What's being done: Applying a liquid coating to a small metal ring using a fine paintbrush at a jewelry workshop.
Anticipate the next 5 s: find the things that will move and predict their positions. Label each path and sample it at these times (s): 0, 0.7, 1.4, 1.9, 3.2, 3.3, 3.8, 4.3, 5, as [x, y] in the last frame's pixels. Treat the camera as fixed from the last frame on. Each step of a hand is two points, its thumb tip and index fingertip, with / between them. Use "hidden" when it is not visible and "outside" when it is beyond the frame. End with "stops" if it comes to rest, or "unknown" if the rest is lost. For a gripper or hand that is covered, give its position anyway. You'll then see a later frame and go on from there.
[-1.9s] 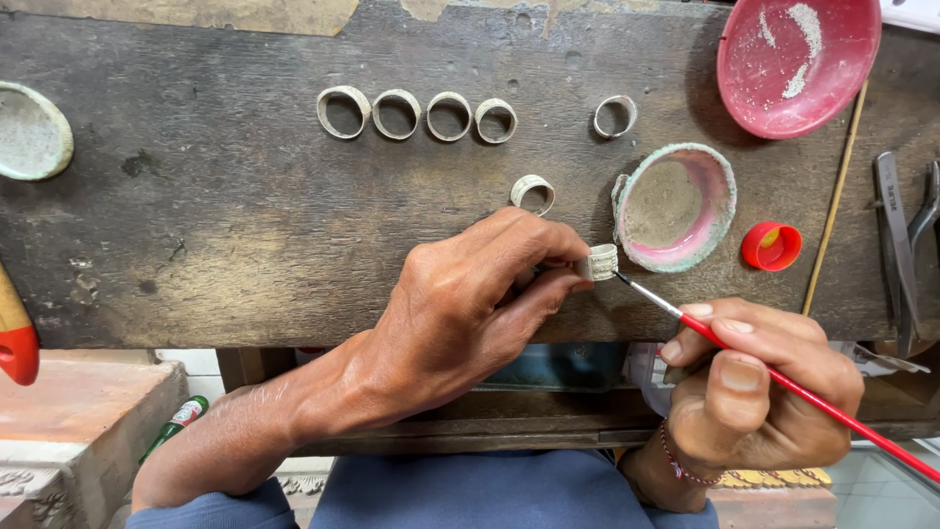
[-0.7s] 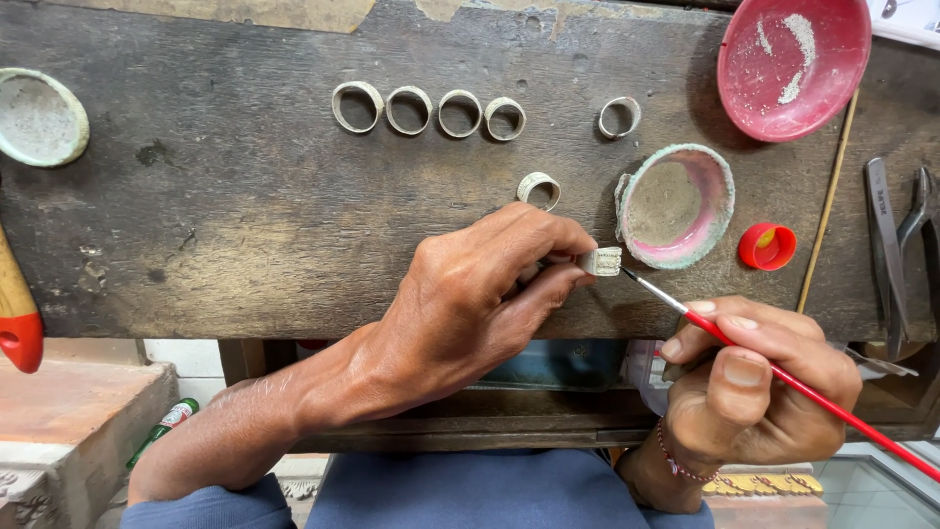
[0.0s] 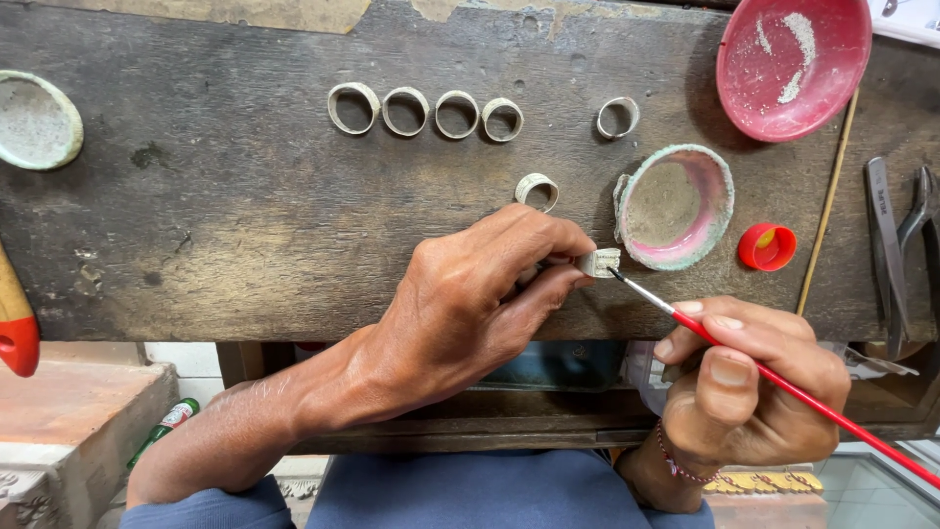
patterned silver ring: [602, 263] [602, 266] [603, 270] [603, 269] [601, 270] [601, 271] [611, 279] [622, 318] [605, 306]
fine red-handled paintbrush: [775, 378] [778, 381] [794, 376] [786, 376] [786, 393] [789, 394] [754, 367] [692, 348] [671, 332]
left hand: [577, 269]/[581, 262] [576, 272]/[580, 265] [577, 276]/[577, 273] [583, 277]/[577, 276] [573, 272]/[575, 274] [572, 272]/[574, 275] [579, 285]/[587, 282] [603, 328]/[607, 305] [587, 320]/[590, 292]
right hand: [732, 346]/[732, 328] [748, 355]/[742, 340] [775, 360]/[763, 342] [764, 363]/[756, 337] [774, 363]/[772, 349] [778, 367]/[777, 348] [729, 341]/[748, 308] [637, 331]/[674, 302] [622, 320]/[651, 302]

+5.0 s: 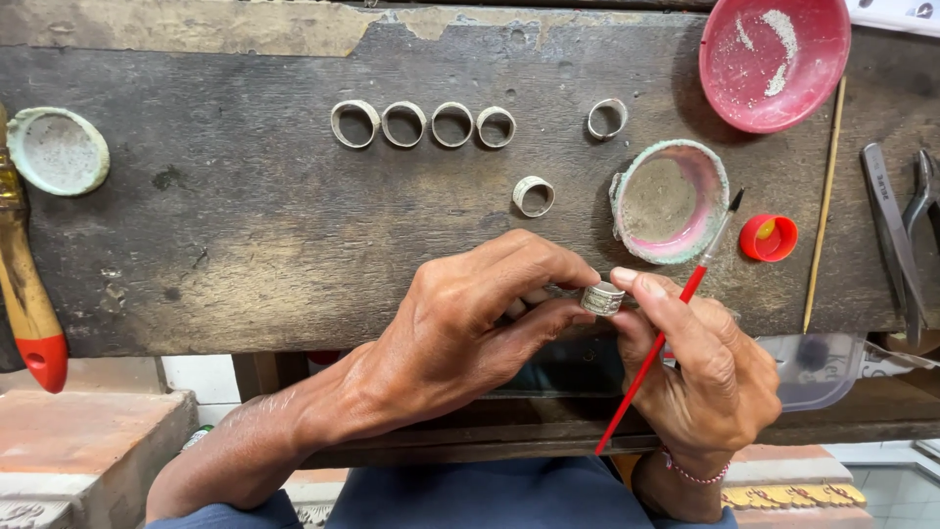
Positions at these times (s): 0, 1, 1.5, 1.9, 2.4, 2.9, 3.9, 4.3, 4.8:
patterned silver ring: [602, 300] [592, 265] stops
fine red-handled paintbrush: [670, 323] [806, 299] [786, 289] [782, 288] [785, 290] [791, 352] [759, 382] stops
left hand: [585, 314]/[585, 285] [571, 279]/[572, 259] [568, 275]/[572, 258] [569, 274]/[572, 257] [570, 276]/[573, 258] stops
right hand: [622, 314]/[648, 294] [776, 281]/[772, 261] [757, 270]/[755, 261] [748, 266]/[746, 261] [762, 275]/[756, 267] [789, 328]/[784, 330] [729, 350]/[722, 338] stops

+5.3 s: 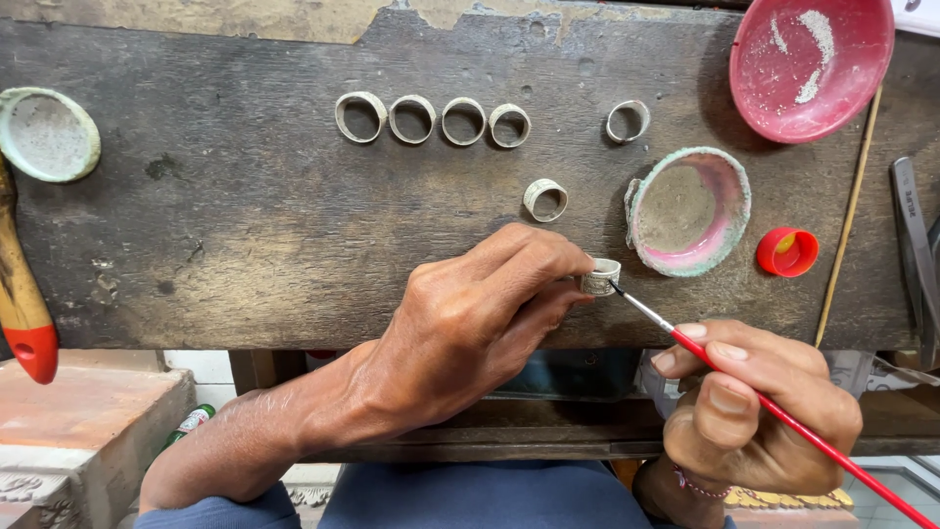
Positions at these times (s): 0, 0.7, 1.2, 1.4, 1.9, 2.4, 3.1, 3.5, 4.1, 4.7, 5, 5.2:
fine red-handled paintbrush: [765, 403] [774, 401] [808, 350] [803, 344] [797, 340] [796, 393] [770, 402] stops
right hand: [734, 375]/[734, 360] [748, 387]/[751, 367] [767, 316]/[771, 305] [763, 307]/[764, 296] [757, 307]/[762, 296] [772, 367]/[773, 351] [744, 371]/[742, 366] [747, 374]/[745, 368] [746, 371]/[741, 366] [741, 374]/[738, 375] stops

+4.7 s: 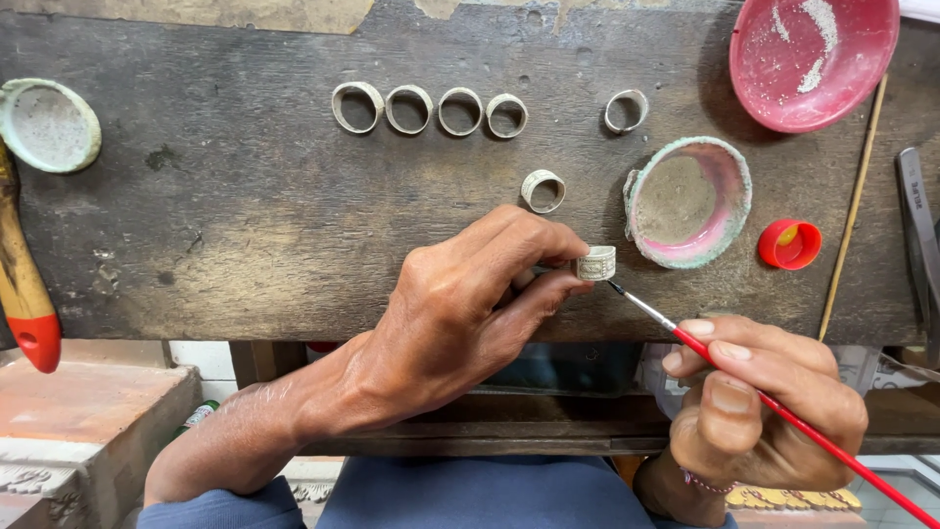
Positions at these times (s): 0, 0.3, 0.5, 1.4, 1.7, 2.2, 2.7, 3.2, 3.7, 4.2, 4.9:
fine red-handled paintbrush: [765, 398] [760, 396] [764, 398] [767, 399] [778, 396] [809, 335] [807, 334] [804, 323] [822, 334] [786, 379] [775, 383]
right hand: [738, 366]/[735, 367] [733, 363]/[730, 360] [733, 365]/[734, 365] [737, 373]/[740, 369] [750, 364]/[756, 359] [765, 298]/[765, 289] [759, 298]/[764, 288] [766, 298]/[768, 285] [795, 313]/[787, 302] [752, 360]/[760, 349] [728, 355]/[731, 340]

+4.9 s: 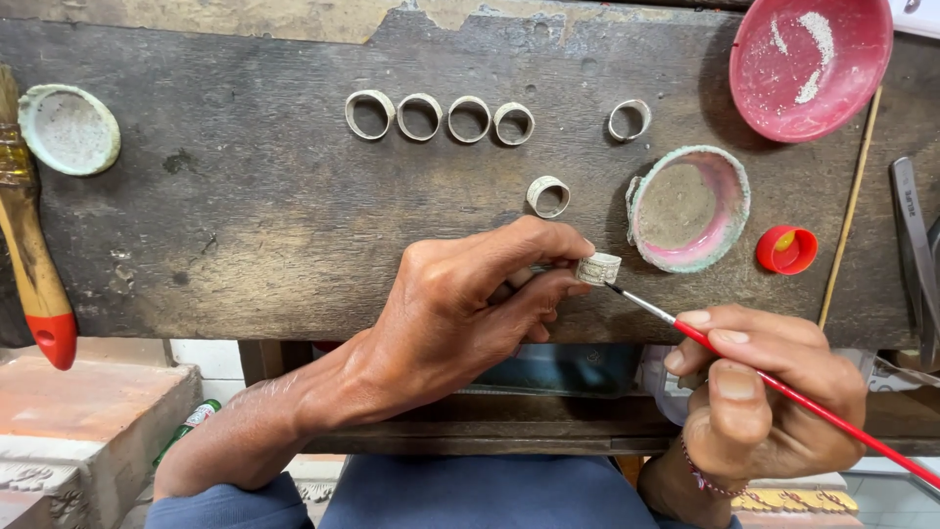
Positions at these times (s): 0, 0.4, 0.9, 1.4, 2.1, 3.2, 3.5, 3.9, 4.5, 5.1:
fine red-handled paintbrush: [773, 384] [770, 382] [774, 383] [785, 384] [805, 342] [785, 393] [781, 388] [777, 388] stops
right hand: [727, 356]/[730, 342] [730, 355]/[732, 343] [733, 356]/[738, 345] [745, 356]/[749, 346] [757, 310]/[755, 291] [751, 364]/[754, 357] [741, 357]/[744, 351] [735, 360]/[738, 349] [740, 360]/[743, 352] [736, 360]/[735, 349]

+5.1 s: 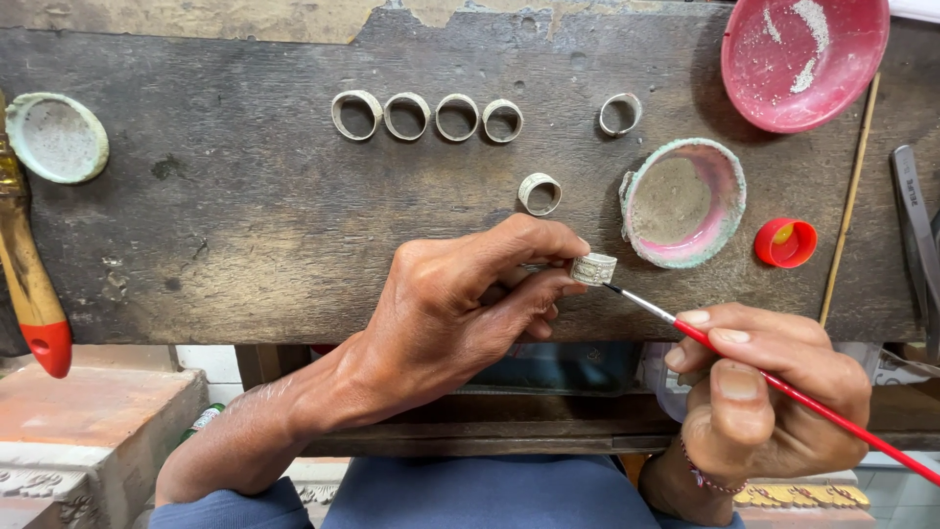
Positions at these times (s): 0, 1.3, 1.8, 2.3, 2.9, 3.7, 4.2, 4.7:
fine red-handled paintbrush: [771, 381] [777, 380] [780, 378] [829, 366] [806, 337] [817, 329] [786, 391] [776, 386]
right hand: [735, 355]/[733, 343] [738, 354]/[736, 343] [745, 352]/[743, 341] [783, 336]/[781, 323] [754, 299]/[760, 281] [795, 313]/[785, 301] [751, 362]/[754, 354] [734, 357]/[736, 344]

